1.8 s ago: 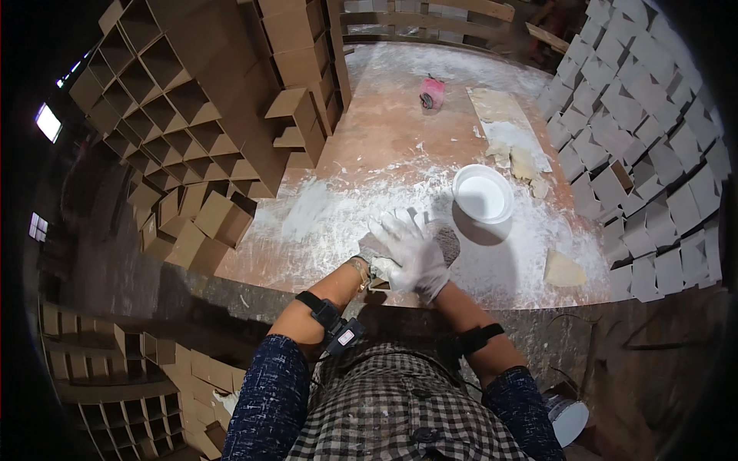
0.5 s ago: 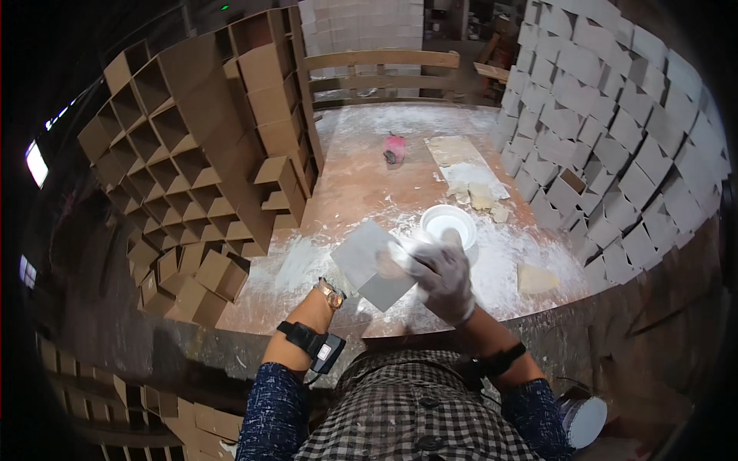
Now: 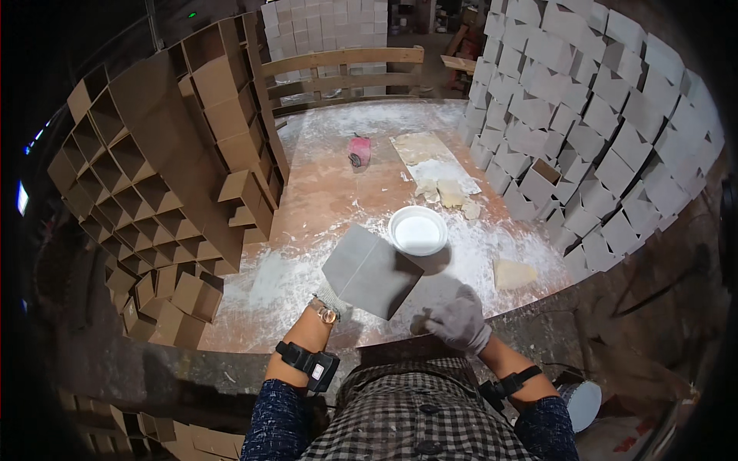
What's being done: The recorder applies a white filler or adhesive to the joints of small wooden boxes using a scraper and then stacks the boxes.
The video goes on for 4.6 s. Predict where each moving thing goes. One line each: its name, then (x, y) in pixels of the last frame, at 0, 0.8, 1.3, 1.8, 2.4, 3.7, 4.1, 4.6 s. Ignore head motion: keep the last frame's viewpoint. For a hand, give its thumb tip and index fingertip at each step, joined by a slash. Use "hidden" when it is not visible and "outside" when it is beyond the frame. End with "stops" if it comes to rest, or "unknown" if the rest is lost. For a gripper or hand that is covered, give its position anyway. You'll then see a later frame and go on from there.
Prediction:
white-coated wooden box: (371, 272) (507, 170) (533, 164) (533, 170) (504, 162) (551, 159) stops
thin grey rag: (431, 316) (529, 259) (536, 270) (542, 277) (529, 276) (513, 250) hidden hidden
left hand: (377, 263)/(379, 244) (515, 168)/(516, 155) (534, 168)/(527, 163) (533, 169)/(526, 167) (522, 174)/(517, 170) outside outside (301, 425)/(302, 427)
right hand: (436, 326)/(426, 319) (543, 257)/(546, 241) (520, 286)/(527, 265) (521, 288)/(526, 267) (520, 290)/(523, 269) (485, 275)/(479, 256) (453, 275)/(443, 256) (451, 313)/(449, 303)

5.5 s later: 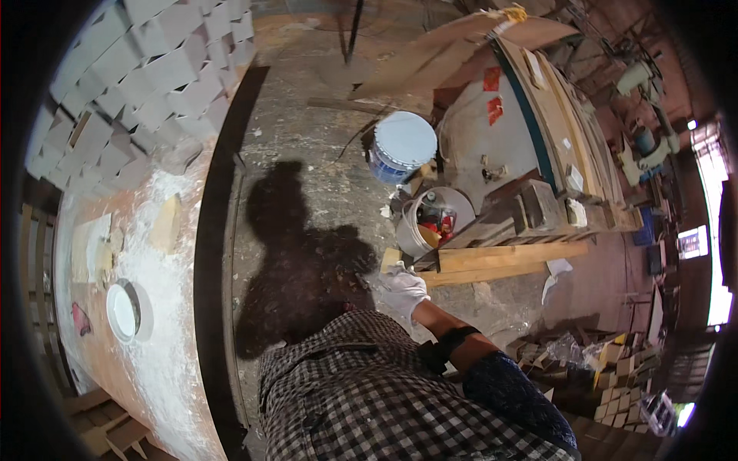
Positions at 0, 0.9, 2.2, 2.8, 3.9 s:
brown wooden box: outside outside outside outside (133, 389)
left hand: (270, 391)/(271, 395) (280, 392)/(277, 398) (182, 417)/(183, 414) (138, 454)/outside (169, 409)/(176, 398)
right hand: (381, 291)/(383, 281) (408, 299)/(409, 299) (357, 267)/(361, 268) (204, 291)/(209, 291) (126, 257)/(116, 258)

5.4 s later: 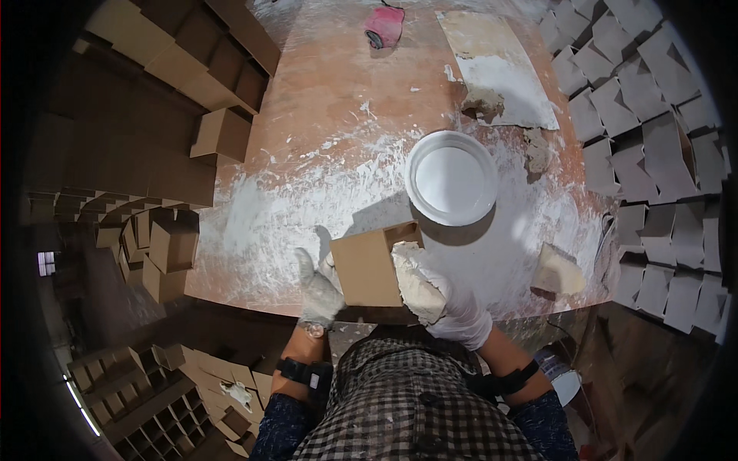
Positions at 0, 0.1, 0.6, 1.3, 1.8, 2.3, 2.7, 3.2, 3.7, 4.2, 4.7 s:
brown wooden box: (376, 267) (369, 266) (363, 266) (361, 269) (361, 268) (362, 268) (362, 266) (361, 259) (366, 261) stops
paste-covered beige sponge: (417, 282) (410, 285) (379, 256) (398, 240) (371, 311) (406, 297) (372, 294) (371, 289) (402, 313) (399, 310) (381, 319)
left hand: (305, 246)/(337, 227) (302, 240)/(342, 222) (335, 251)/(353, 238) (332, 260)/(349, 246) (322, 255)/(344, 239) (324, 251)/(344, 235) (326, 247)/(348, 231) (339, 230)/(356, 220) (345, 225)/(358, 219) (338, 277)/(344, 255) (329, 232)/(348, 220)
right hand: (411, 311)/(410, 270) (407, 311)/(405, 270) (385, 266)/(376, 238) (388, 262)/(390, 237) (382, 325)/(353, 304) (411, 303)/(405, 290) (367, 309)/(356, 279) (388, 308)/(366, 285) (415, 318)/(400, 312) (402, 316)/(387, 305) (385, 316)/(385, 307)

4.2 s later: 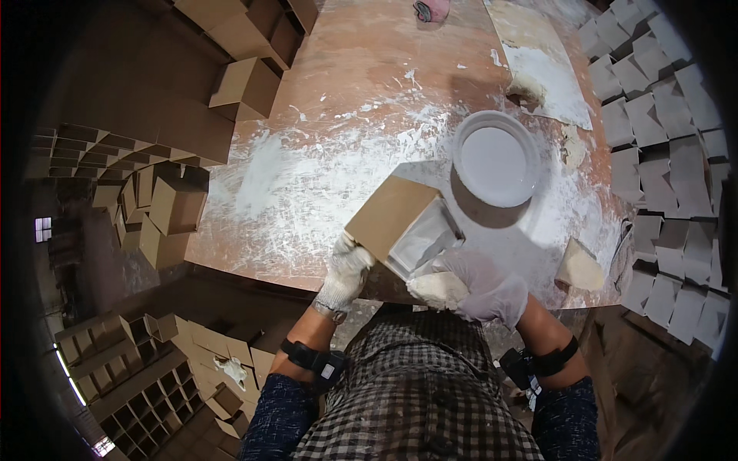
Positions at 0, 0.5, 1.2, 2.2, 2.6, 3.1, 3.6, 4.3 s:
brown wooden box: (404, 228) (407, 233) (403, 213) (410, 211) (410, 210) (409, 224) (392, 235) (400, 236)
paste-covered beige sponge: (437, 289) (417, 297) (421, 260) (435, 252) (494, 212) (407, 254) (404, 223) (451, 244)
left hand: (367, 249)/(373, 226) (366, 198)/(384, 188) (359, 176)/(381, 174) (380, 169)/(396, 169) (377, 169)/(398, 170) (363, 201)/(392, 195) (348, 226)/(375, 213) (368, 232)/(381, 215)
right hand: (440, 296)/(425, 283) (423, 295)/(423, 285) (442, 260)/(418, 245) (458, 262)/(445, 249) (505, 224)/(476, 207) (404, 260)/(403, 238) (399, 233)/(405, 222) (457, 272)/(457, 266)

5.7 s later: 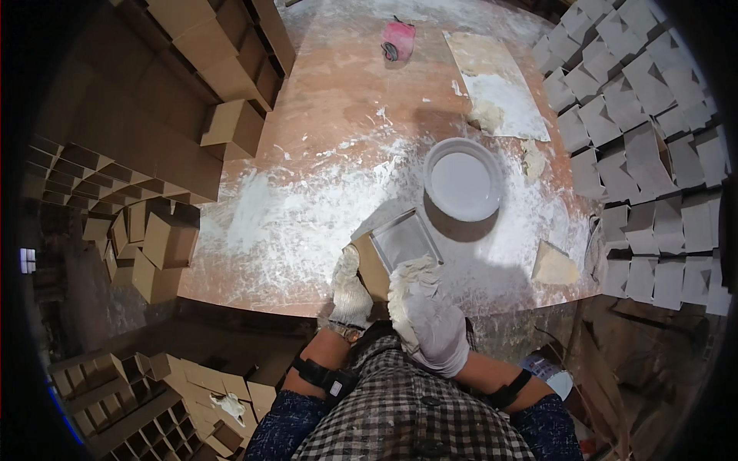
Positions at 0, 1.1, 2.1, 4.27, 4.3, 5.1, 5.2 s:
brown wooden box: (394, 254) (392, 250) (391, 251) (378, 251) (383, 252) (409, 256) (408, 252)
paste-covered beige sponge: (406, 300) (455, 227) (448, 238) (478, 276) (479, 277) (508, 256) (498, 256)
left hand: (349, 248)/(370, 238) (348, 236)/(369, 227) (344, 237)/(367, 227) (372, 254)/(376, 242) (377, 255)/(380, 242) (431, 259)/(420, 234) (429, 263)/(421, 240)
right hand: (412, 315)/(405, 293) (441, 247)/(436, 214) (437, 255)/(436, 216) (470, 298)/(475, 266) (471, 295)/(476, 264) (502, 271)/(500, 238) (496, 266)/(492, 237)

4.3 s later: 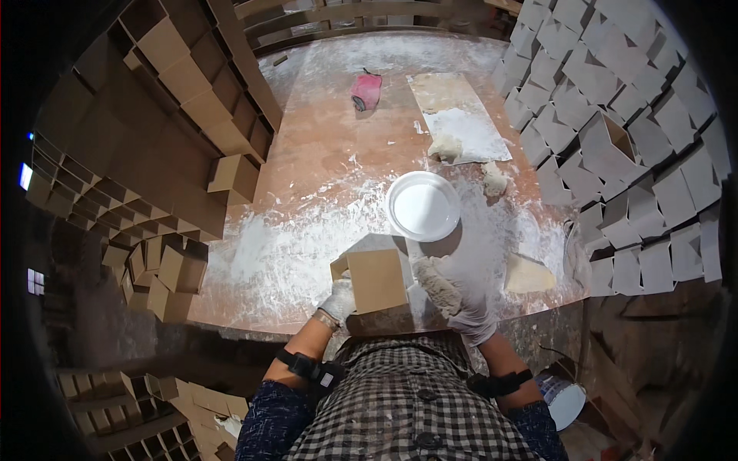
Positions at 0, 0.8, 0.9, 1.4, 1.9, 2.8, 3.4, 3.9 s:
brown wooden box: (371, 280) (388, 278) (387, 274) (386, 273) (394, 270) (377, 263) stops
paste-covered beige sponge: (438, 286) (461, 265) (452, 265) (414, 272) (439, 307) (461, 306) (403, 292) (410, 271)
left hand: (365, 282)/(369, 271) (407, 280)/(397, 259) (406, 284)/(398, 264) (406, 306)/(396, 296) (410, 305)/(399, 299) (408, 291)/(393, 286) (358, 290)/(364, 281) (365, 291)/(367, 282)
right hand: (434, 303)/(433, 274) (459, 279)/(450, 249) (453, 275)/(441, 248) (418, 280)/(404, 265) (437, 315)/(427, 301) (458, 322)/(453, 296) (401, 302)/(398, 284) (407, 292)/(410, 261)

